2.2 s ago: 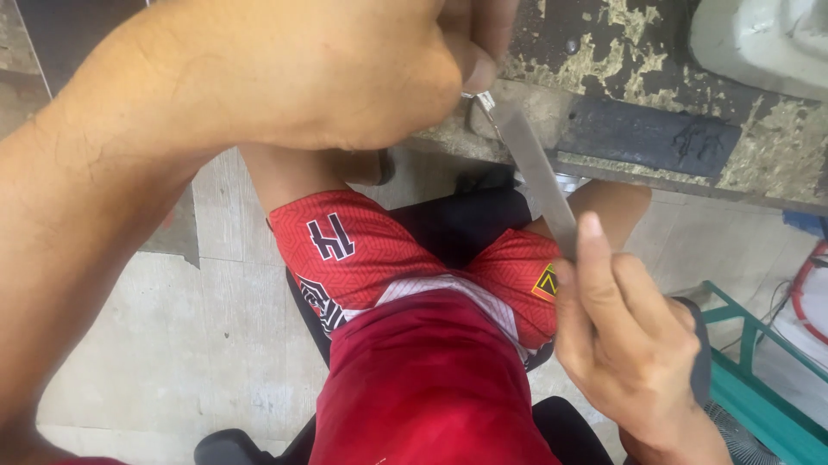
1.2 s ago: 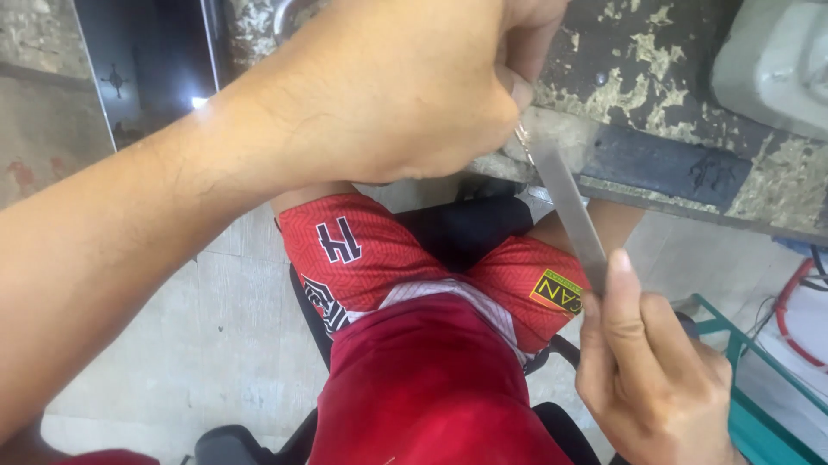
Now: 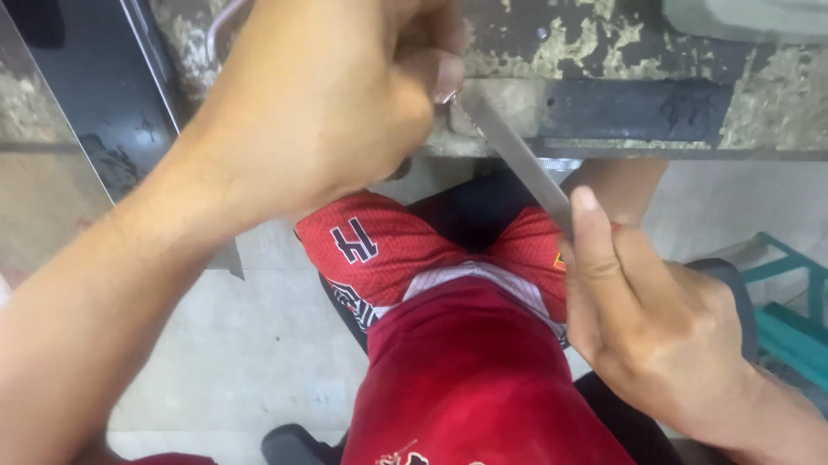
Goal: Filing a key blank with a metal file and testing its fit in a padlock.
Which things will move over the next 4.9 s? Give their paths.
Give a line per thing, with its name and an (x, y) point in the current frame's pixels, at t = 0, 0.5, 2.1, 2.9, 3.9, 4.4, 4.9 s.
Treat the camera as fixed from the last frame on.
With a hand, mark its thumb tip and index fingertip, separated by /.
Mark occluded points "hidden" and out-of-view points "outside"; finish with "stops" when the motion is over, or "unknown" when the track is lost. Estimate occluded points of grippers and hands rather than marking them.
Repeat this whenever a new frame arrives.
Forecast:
flat metal file: (517, 160) (513, 157) (747, 154) hidden hidden (590, 185) (534, 175)
silver key blank: (453, 101) (451, 89) (476, 125) (477, 124) (486, 115) (490, 121) (485, 115)
left hand: (409, 85)/(441, 83) (434, 63)/(446, 73) (440, 82)/(456, 99) (427, 87)/(461, 94) (454, 70)/(470, 82) (433, 84)/(437, 107) (467, 53)/(439, 91)
right hand: (578, 254)/(589, 207) (573, 252)/(589, 201) (816, 246)/outside unknown

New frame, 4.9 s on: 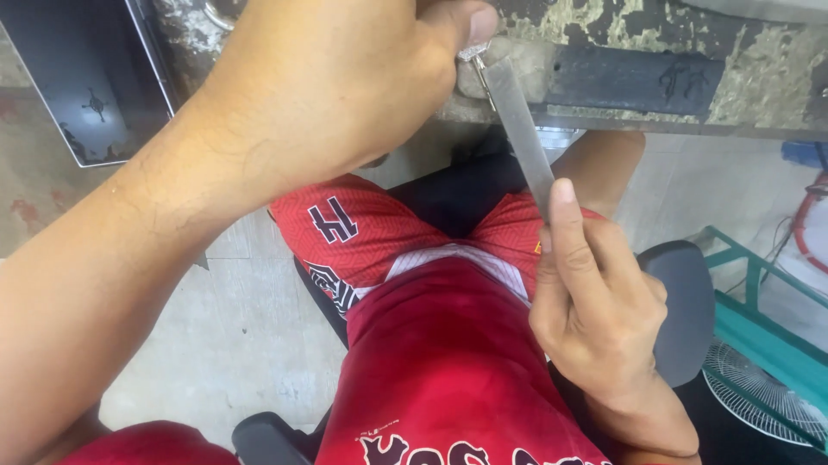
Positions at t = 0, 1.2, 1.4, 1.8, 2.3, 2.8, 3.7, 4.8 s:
flat metal file: (523, 139) (514, 136) (514, 128) (530, 158) (528, 160) (527, 159) (521, 126) (520, 157)
right hand: (557, 228)/(565, 193) (568, 254)/(560, 194) (571, 248)/(558, 194) (573, 252)/(563, 197) (570, 252)/(561, 202) (567, 255)/(560, 201) (561, 244)/(560, 190) (552, 242)/(557, 196)

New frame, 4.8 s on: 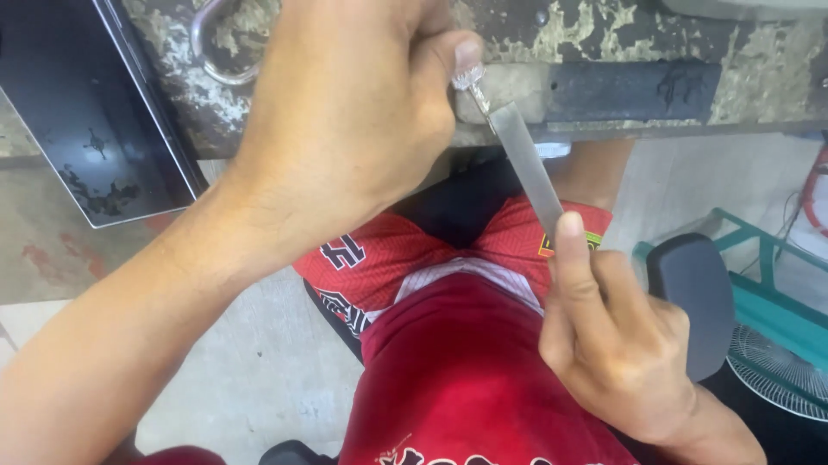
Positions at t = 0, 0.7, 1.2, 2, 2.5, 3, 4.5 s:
flat metal file: (529, 176) (523, 159) (527, 142) (529, 169) (531, 176) (535, 154) (544, 181)
silver key blank: (475, 93) (480, 94) (488, 85) (481, 93) (482, 94) (486, 93) (488, 82)
left hand: (454, 41)/(419, 78) (457, 41)/(411, 78) (462, 35)/(409, 79) (461, 35)/(421, 77) (459, 39)/(414, 82) (461, 35)/(418, 66) (466, 28)/(437, 70)
right hand: (569, 257)/(571, 214) (575, 259)/(566, 209) (581, 256)/(571, 206) (567, 251)/(570, 208) (566, 260)/(571, 216) (570, 240)/(586, 201) (573, 251)/(592, 224)

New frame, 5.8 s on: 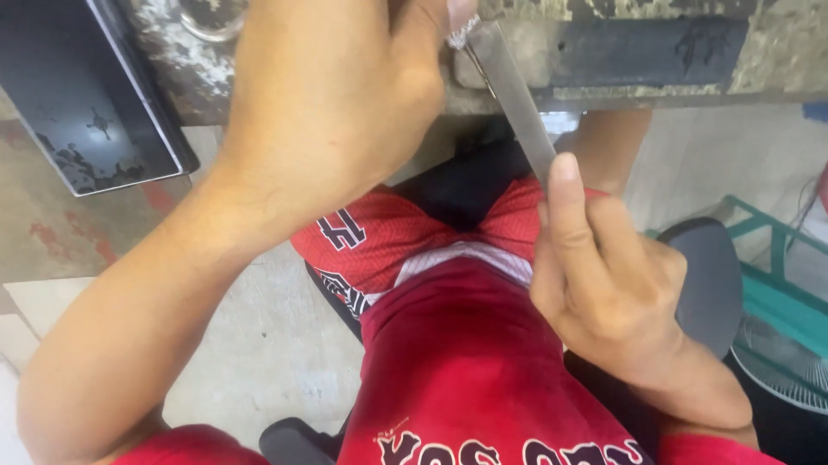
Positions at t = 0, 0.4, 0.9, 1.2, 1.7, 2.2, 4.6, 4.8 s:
flat metal file: (515, 103) (569, 185) (527, 154) (526, 154) (554, 141) (540, 130) (537, 147) (531, 122)
right hand: (565, 210)/(568, 171) (589, 257)/(608, 226) (573, 218)/(577, 197) (568, 219)/(578, 195) (588, 219)/(606, 187) (578, 206)/(593, 171) (566, 230)/(583, 191) (563, 225)/(579, 181)

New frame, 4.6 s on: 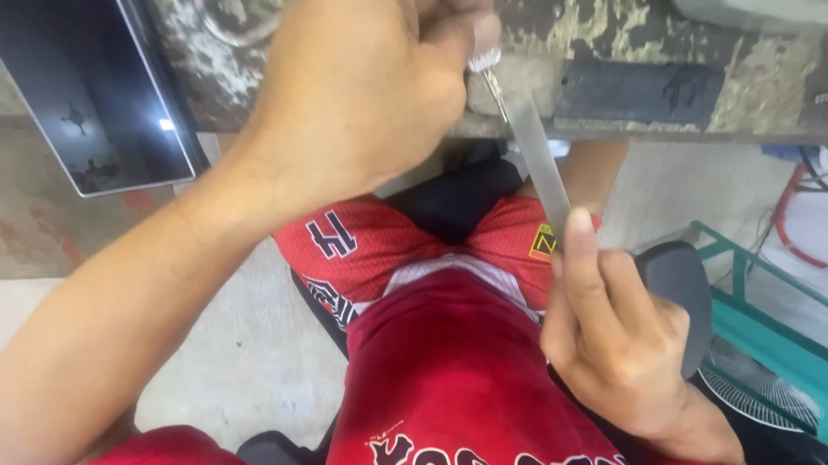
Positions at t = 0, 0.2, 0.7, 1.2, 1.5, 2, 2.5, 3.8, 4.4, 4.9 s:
flat metal file: (540, 165) (535, 142) (531, 144) (535, 140) (538, 159) (541, 162) (531, 158) (538, 160) (522, 132) (532, 133)
silver key blank: (492, 81) (497, 84) (488, 78) (494, 83) (488, 78) (494, 73) (480, 75) (483, 70) (481, 64) (492, 64)
left hand: (478, 19)/(470, 44) (482, 21)/(464, 43) (478, 20)/(460, 49) (478, 25)/(466, 53) (471, 19)/(450, 54) (468, 14)/(440, 55) (464, 17)/(450, 53) (461, 15)/(453, 41) (457, 14)/(451, 40) (469, 10)/(456, 42)
right hand: (564, 247)/(583, 210) (561, 241)/(580, 201) (557, 241)/(579, 202) (563, 245)/(579, 201) (557, 244)/(577, 205) (564, 244)/(580, 206) (558, 238)/(574, 196) (556, 238)/(575, 196) (553, 232)/(567, 186) (565, 237)/(575, 191)

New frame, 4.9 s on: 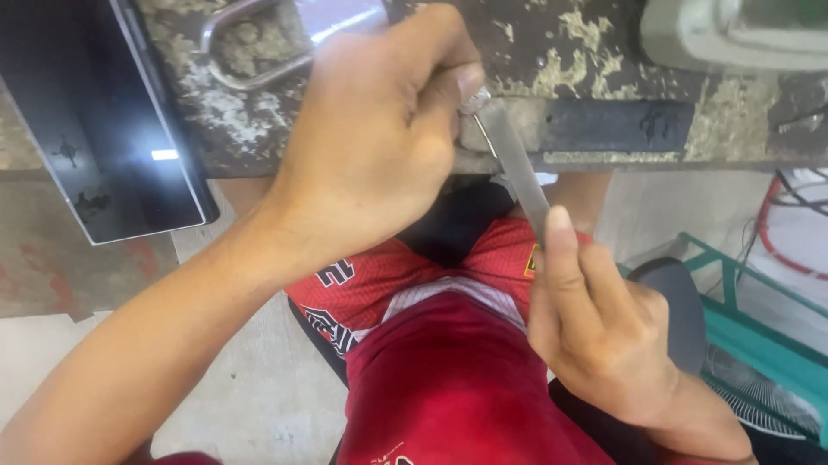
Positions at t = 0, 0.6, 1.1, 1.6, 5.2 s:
flat metal file: (517, 172) (509, 179) (507, 174) (551, 195) (516, 205)
silver key blank: (480, 120) (473, 117) (479, 102) (495, 122) (475, 128)
left hand: (457, 75)/(448, 103) (451, 77)/(445, 100) (458, 76)/(468, 93) (468, 82)/(477, 94) (460, 75)/(440, 107)
right hand: (555, 265)/(561, 224) (541, 264)/(558, 227) (549, 254)/(564, 217) (552, 252)/(565, 240) (571, 291)/(550, 237)

